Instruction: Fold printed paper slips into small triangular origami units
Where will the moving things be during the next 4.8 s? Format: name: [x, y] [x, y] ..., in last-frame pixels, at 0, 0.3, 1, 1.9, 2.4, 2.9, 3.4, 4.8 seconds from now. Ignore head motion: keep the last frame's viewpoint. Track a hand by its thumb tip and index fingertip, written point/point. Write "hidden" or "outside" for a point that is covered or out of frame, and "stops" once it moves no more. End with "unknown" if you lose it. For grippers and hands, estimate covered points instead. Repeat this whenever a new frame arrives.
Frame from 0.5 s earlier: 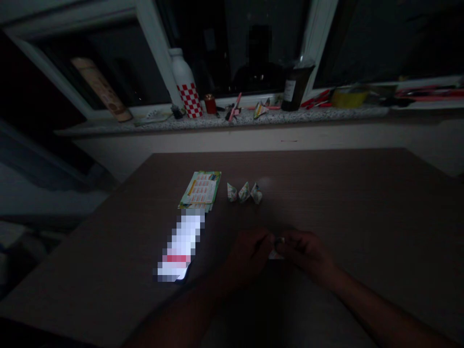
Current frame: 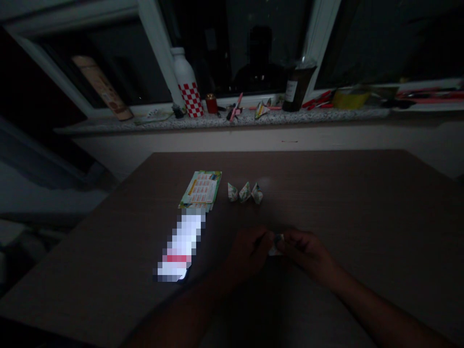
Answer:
folded paper origami unit: [276, 246] [277, 246] [277, 247] [276, 244] [279, 248] [278, 251] [281, 254] [280, 259]
left hand: [273, 235]/[269, 251] [273, 236]/[269, 251] [275, 238]/[271, 252] [274, 237]/[274, 252] [277, 241]/[276, 256] [276, 240]/[273, 257] [275, 248]/[271, 256] [276, 253]/[274, 259]
right hand: [277, 243]/[280, 255] [277, 244]/[281, 256] [276, 244]/[283, 257] [279, 241]/[281, 250] [280, 239]/[282, 249] [281, 245]/[285, 260] [282, 243]/[285, 254] [277, 250]/[281, 266]

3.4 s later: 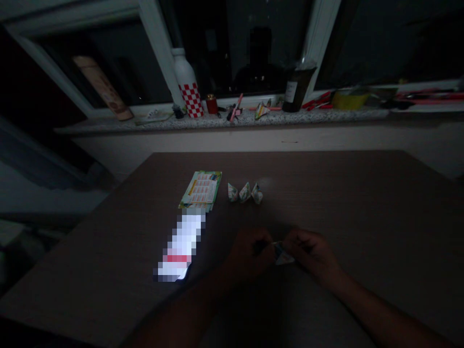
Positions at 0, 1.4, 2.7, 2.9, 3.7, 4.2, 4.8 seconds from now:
folded paper origami unit: [281, 253] [280, 259] [279, 263] [281, 261] [284, 247] [282, 236] [282, 243]
left hand: [276, 247]/[271, 256] [276, 253]/[274, 259] [277, 258]/[271, 264] [276, 256]/[272, 260] [280, 241]/[274, 258] stops
right hand: [283, 242]/[285, 254] [278, 250]/[281, 266] [280, 256]/[287, 270] [280, 251]/[284, 268] [284, 240]/[287, 255] [283, 245]/[281, 255] [285, 239]/[290, 254]

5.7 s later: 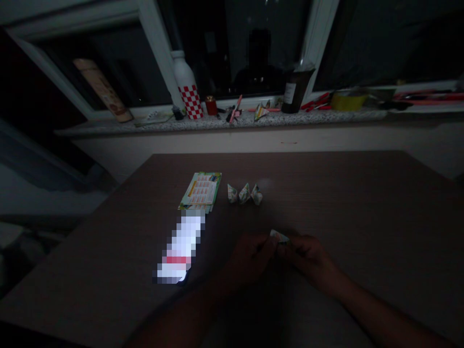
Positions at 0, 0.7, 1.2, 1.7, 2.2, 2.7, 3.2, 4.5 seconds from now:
folded paper origami unit: [279, 240] [277, 240] [276, 242] [276, 248] [274, 248] [273, 251] [277, 234] [278, 236]
left hand: [278, 238]/[269, 260] [275, 235]/[269, 257] [275, 237]/[272, 257] [274, 237]/[270, 257] [274, 240]/[274, 248] [268, 238]/[269, 242] [263, 235]/[262, 237] [276, 228]/[275, 241]
right hand: [278, 248]/[286, 266] [278, 243]/[285, 262] [280, 242]/[282, 258] [279, 245]/[285, 262] [279, 244]/[277, 251] [277, 240]/[276, 250] [290, 219]/[285, 224] [281, 230]/[280, 248]

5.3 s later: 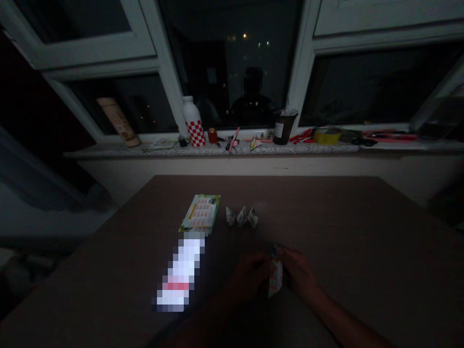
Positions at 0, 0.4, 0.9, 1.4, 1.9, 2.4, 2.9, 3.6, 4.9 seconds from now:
folded paper origami unit: [276, 273] [264, 267] [264, 263] [268, 264] [269, 261] [273, 261] [269, 256] [268, 257] [265, 257]
left hand: [276, 263]/[271, 276] [268, 259]/[266, 267] [267, 267]/[270, 258] [267, 264]/[271, 266] [268, 262]/[272, 264] [269, 262]/[269, 263] [264, 253]/[270, 257] [267, 260]/[271, 252] [264, 254]/[264, 262]
right hand: [277, 251]/[277, 271] [280, 255]/[273, 239] [280, 266]/[274, 268] [278, 269]/[271, 269] [276, 265]/[272, 265] [273, 262]/[270, 256] [278, 255]/[272, 251] [277, 254]/[276, 256] [269, 255]/[266, 258]

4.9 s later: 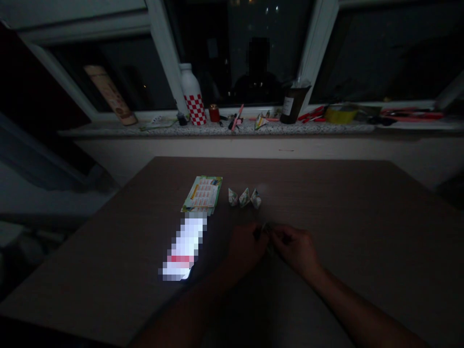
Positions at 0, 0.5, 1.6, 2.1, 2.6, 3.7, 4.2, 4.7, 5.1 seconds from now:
folded paper origami unit: [267, 236] [268, 236] [257, 212] [258, 216] [258, 196] [254, 201] stops
left hand: [266, 233]/[266, 240] [269, 233]/[266, 236] [256, 213]/[258, 211] [258, 216]/[259, 222] [259, 217]/[256, 214] [260, 221]/[258, 218] [211, 210]/[212, 202] [208, 196]/[209, 203] [208, 185]/[207, 186]
right hand: [271, 234]/[268, 237] [273, 234]/[271, 229] [260, 209]/[255, 211] [263, 219]/[260, 227] [263, 196]/[265, 203] [260, 201]/[262, 207] [273, 229]/[271, 235] [272, 231]/[270, 235] [271, 231]/[267, 229]

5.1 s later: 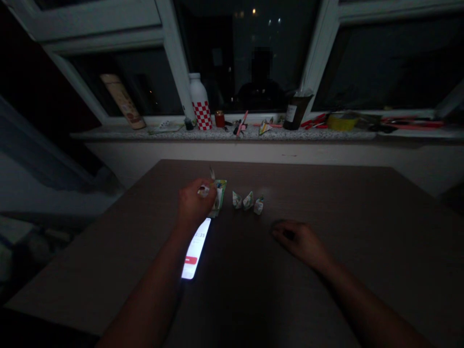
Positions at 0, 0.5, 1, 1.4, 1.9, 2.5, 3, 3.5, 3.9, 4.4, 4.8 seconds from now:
green and white printed paper slip: [209, 188] [283, 251] [283, 247] stops
left hand: [214, 188]/[213, 188] [285, 234]/[284, 238] [275, 238]/[274, 242] [273, 234]/[273, 246] [272, 236]/[271, 240] stops
right hand: [275, 234]/[271, 232] [281, 244]/[275, 224] [278, 240]/[277, 225] [279, 235]/[277, 224] [277, 235]/[276, 225] [277, 235]/[276, 225] [278, 235]/[276, 225] [278, 235]/[276, 225] [278, 236]/[276, 225] [279, 242]/[277, 222] [279, 243]/[278, 223]

